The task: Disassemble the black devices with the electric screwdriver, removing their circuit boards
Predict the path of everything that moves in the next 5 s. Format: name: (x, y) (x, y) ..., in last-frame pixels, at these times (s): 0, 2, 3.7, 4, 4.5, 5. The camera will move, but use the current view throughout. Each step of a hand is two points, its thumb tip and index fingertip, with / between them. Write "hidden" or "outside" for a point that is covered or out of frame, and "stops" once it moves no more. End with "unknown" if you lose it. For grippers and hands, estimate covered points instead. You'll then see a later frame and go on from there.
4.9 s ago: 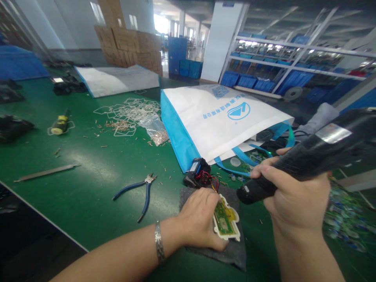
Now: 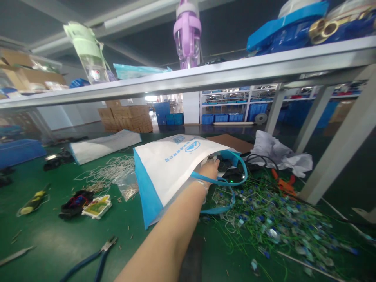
black electric screwdriver: hidden hidden (152, 253) (144, 248) (128, 238) (115, 230)
black device housing with wires: hidden (164, 261) (164, 266) (163, 267) (162, 254) (154, 257)
left hand: (221, 169)/(220, 161) outside/(159, 253) outside/(159, 256) outside/(159, 254) outside/(156, 257) outside/(162, 259)

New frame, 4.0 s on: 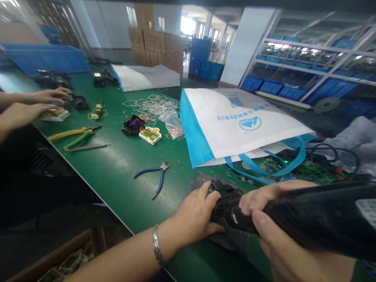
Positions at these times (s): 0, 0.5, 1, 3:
black electric screwdriver: (297, 206) (268, 187) (244, 172) (342, 153)
black device housing with wires: (221, 204) (226, 197) (213, 194) (212, 197)
left hand: (220, 231)/(219, 195) (222, 220)/(220, 196) (219, 220)/(223, 199) (203, 201)/(208, 186)

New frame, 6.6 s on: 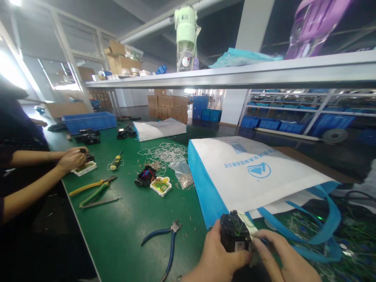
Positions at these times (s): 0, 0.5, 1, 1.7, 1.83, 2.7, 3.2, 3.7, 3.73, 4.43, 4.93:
black device housing with wires: (234, 233) (240, 237) (219, 223) (222, 229) (223, 230) (214, 221) (215, 212) (258, 270) (259, 270) (233, 230) (217, 214)
circuit board in white cover: (249, 227) (259, 245) (232, 221) (228, 214) (230, 216) (219, 207) (232, 217) outside outside (263, 257) (260, 263)
left hand: (255, 256)/(240, 225) (257, 261)/(243, 227) (222, 214)/(225, 214) (218, 214)/(233, 218) (220, 216)/(233, 220) (212, 208)/(223, 212) (231, 230)/(224, 209) outside/(254, 261) outside/(253, 260) (242, 255)/(232, 236) (210, 208)/(222, 215)

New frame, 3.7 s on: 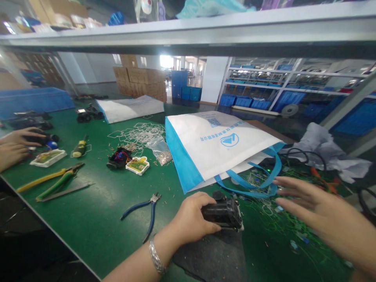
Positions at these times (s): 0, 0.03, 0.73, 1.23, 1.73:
black device housing with wires: (222, 212) (223, 212) (205, 189) (193, 179) (200, 187)
circuit board in white cover: (240, 219) (241, 218) (227, 203) (224, 207) (216, 218)
left hand: (220, 227)/(219, 207) (220, 227)/(219, 206) (211, 205)/(204, 193) (186, 175)/(197, 180) (191, 177)/(204, 185)

